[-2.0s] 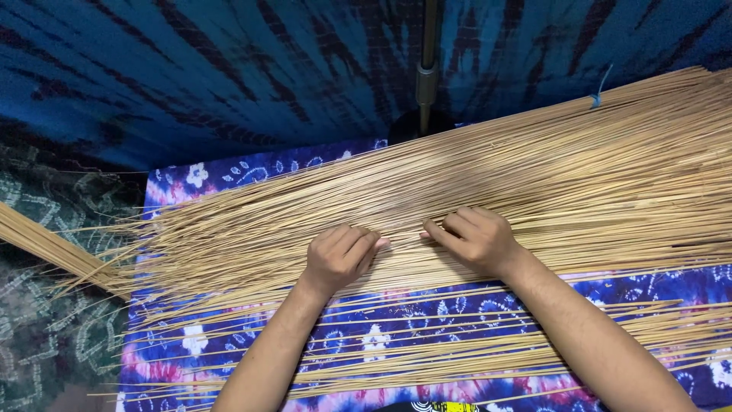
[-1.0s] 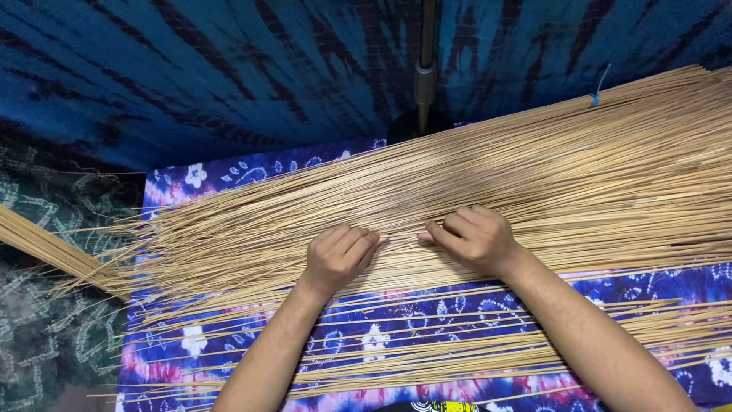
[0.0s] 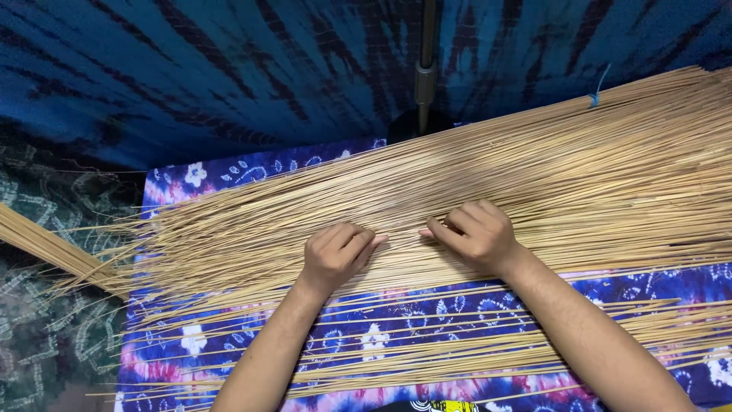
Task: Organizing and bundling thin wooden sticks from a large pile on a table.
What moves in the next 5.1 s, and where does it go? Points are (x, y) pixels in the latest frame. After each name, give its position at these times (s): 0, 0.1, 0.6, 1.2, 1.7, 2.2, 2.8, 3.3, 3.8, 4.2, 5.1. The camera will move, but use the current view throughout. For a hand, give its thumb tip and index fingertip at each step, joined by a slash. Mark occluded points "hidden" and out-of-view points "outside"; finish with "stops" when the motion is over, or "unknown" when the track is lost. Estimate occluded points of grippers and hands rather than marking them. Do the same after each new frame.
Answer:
thin wooden stick: hidden hidden hidden hidden hidden (366, 226) (363, 229) (361, 230) (359, 244) (361, 240) hidden
left hand: (378, 235)/(372, 238) (378, 235)/(372, 239) (380, 236)/(375, 238) (362, 233)/(370, 234) (366, 241)/(374, 236) (334, 221)/(352, 209) (368, 236)/(376, 233) (349, 232)/(331, 227) (381, 244)/(370, 244) (372, 238)/(372, 236) (370, 242)/(372, 238)
right hand: (431, 228)/(431, 225) (430, 228)/(430, 226) (436, 233)/(425, 227) (439, 231)/(428, 223) (433, 242)/(423, 232) (438, 237)/(430, 229) (442, 241)/(424, 234) (446, 240)/(427, 233) (439, 243)/(420, 240) (442, 245)/(422, 238) (441, 244)/(425, 236)

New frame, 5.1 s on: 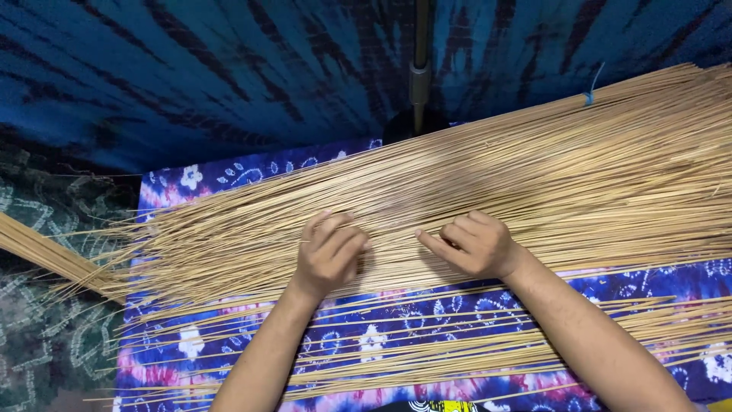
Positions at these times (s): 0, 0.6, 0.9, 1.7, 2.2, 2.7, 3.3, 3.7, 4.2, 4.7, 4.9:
left hand: (367, 243)/(369, 239) (359, 248)/(374, 246) (333, 234)/(347, 230) (344, 232)/(351, 235) (371, 249)/(385, 249) (359, 243)/(374, 242) (354, 239)/(367, 238) (359, 240)/(369, 240) (371, 244)/(374, 242) (388, 262)/(396, 259) (391, 262)/(393, 262)
right hand: (437, 244)/(422, 237) (439, 247)/(422, 237) (439, 238)/(423, 227) (440, 232)/(421, 224) (426, 239)/(413, 240) (427, 240)/(412, 237) (429, 243)/(416, 236) (429, 243)/(411, 237) (426, 238)/(416, 240) (422, 250)/(420, 255) (421, 252)/(420, 256)

